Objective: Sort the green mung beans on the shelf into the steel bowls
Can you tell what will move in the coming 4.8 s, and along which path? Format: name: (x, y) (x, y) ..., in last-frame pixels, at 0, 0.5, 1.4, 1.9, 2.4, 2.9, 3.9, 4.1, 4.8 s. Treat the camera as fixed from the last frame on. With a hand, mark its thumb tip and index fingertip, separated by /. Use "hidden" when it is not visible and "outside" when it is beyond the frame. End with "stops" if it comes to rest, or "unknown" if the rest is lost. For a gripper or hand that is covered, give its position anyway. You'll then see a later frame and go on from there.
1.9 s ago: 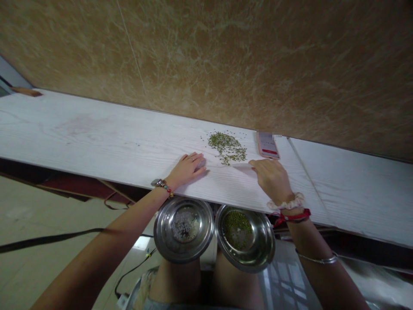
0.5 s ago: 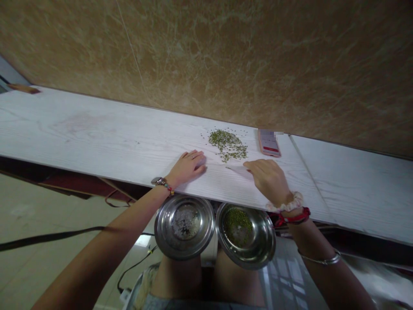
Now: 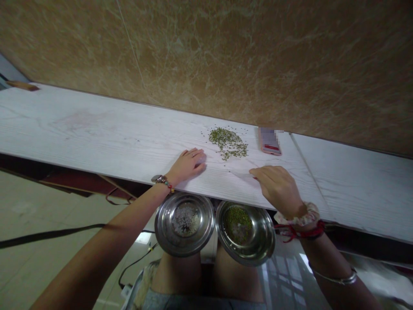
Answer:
translucent white plastic scraper: (244, 177) (244, 174) (243, 169) (241, 168) (241, 170) (240, 169) (245, 178) (242, 180) (234, 188)
right hand: (258, 176)/(246, 174) (258, 174)/(248, 172) (256, 171)/(247, 169) (254, 170)/(246, 169) (256, 171)/(248, 170) (253, 170)/(246, 169) (259, 178)/(248, 177) (256, 180)/(246, 179) (249, 185)/(237, 186)

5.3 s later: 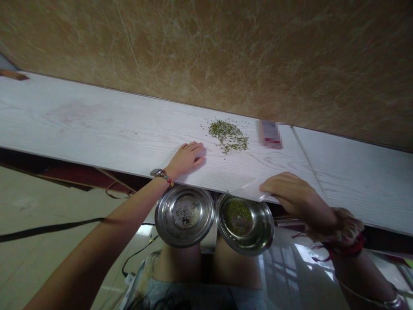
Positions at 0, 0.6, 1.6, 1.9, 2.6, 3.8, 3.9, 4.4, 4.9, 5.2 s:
translucent white plastic scraper: (249, 190) (239, 190) (239, 159) (235, 163) (249, 191) (245, 138) (245, 142) (253, 152) (257, 157) (263, 156)
right hand: (268, 192)/(256, 195) (257, 194)/(246, 193) (250, 159)/(243, 157) (246, 162)/(237, 161) (265, 194)/(256, 195) (254, 140)/(249, 138) (254, 144)/(247, 142) (267, 154)/(256, 152) (272, 159)/(261, 159) (276, 159)/(268, 157)

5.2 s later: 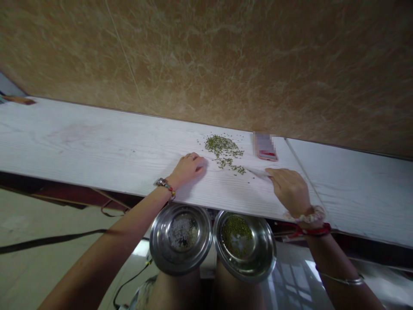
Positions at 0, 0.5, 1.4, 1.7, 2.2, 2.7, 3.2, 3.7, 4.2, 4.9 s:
translucent white plastic scraper: (257, 172) (262, 171) (262, 184) (262, 188) (258, 175) (255, 178) (254, 178) (251, 175) (259, 180) (256, 181)
right hand: (270, 175)/(262, 173) (274, 174)/(267, 171) (276, 188)/(267, 186) (280, 192)/(268, 191) (271, 179)/(263, 176) (268, 181)/(259, 179) (268, 181)/(258, 180) (264, 178)/(255, 176) (274, 184)/(265, 182) (269, 183)/(261, 181)

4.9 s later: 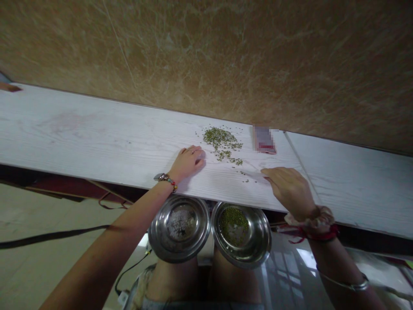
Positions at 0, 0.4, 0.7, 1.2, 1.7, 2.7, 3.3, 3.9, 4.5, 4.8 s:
translucent white plastic scraper: (254, 172) (255, 174) (256, 176) (261, 177) (257, 179) (252, 169) (244, 173) (255, 181) (264, 180) (249, 187)
left hand: (202, 159)/(203, 155) (201, 160)/(203, 155) (201, 160)/(204, 155) (201, 160)/(204, 155) (201, 160)/(203, 155) (201, 160)/(203, 154) (201, 160)/(203, 154) (201, 160)/(204, 155) (210, 174)/(213, 165) (208, 172)/(213, 164)
right hand: (267, 174)/(259, 173) (271, 176)/(260, 175) (270, 177)/(260, 176) (276, 182)/(264, 178) (272, 184)/(262, 180) (264, 172)/(257, 170) (259, 175)/(251, 175) (269, 181)/(260, 184) (275, 182)/(267, 178) (260, 192)/(252, 190)

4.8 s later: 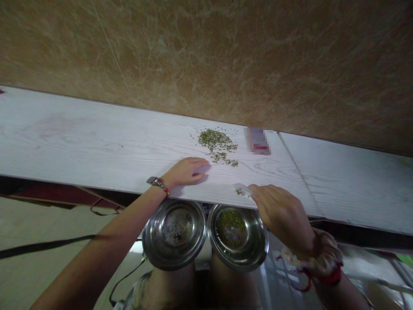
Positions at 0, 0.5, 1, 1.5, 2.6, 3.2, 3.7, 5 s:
translucent white plastic scraper: (244, 189) (253, 195) (251, 164) (252, 162) (251, 167) (254, 171) (255, 173) (258, 184)
right hand: (255, 194)/(247, 192) (265, 202)/(255, 197) (263, 166)/(254, 163) (268, 166)/(257, 161) (266, 168)/(255, 169) (270, 174)/(258, 175) (270, 176)/(258, 175) (276, 190)/(261, 188)

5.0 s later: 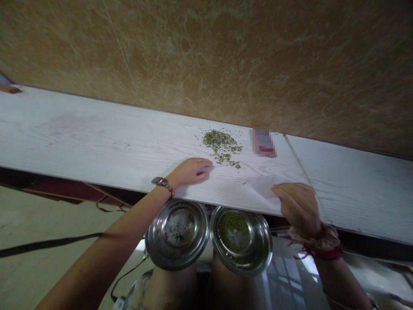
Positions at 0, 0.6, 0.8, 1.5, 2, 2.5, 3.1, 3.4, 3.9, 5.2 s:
translucent white plastic scraper: (263, 188) (258, 183) (257, 178) (255, 172) (251, 168) (254, 171) (257, 182) (258, 181) (262, 180) (261, 185)
right hand: (283, 195)/(267, 191) (276, 188)/(262, 185) (275, 181)/(262, 179) (269, 175)/(261, 174) (264, 171)/(256, 168) (267, 174)/(259, 173) (274, 186)/(260, 185) (275, 187)/(261, 183) (277, 185)/(264, 181) (275, 188)/(266, 186)

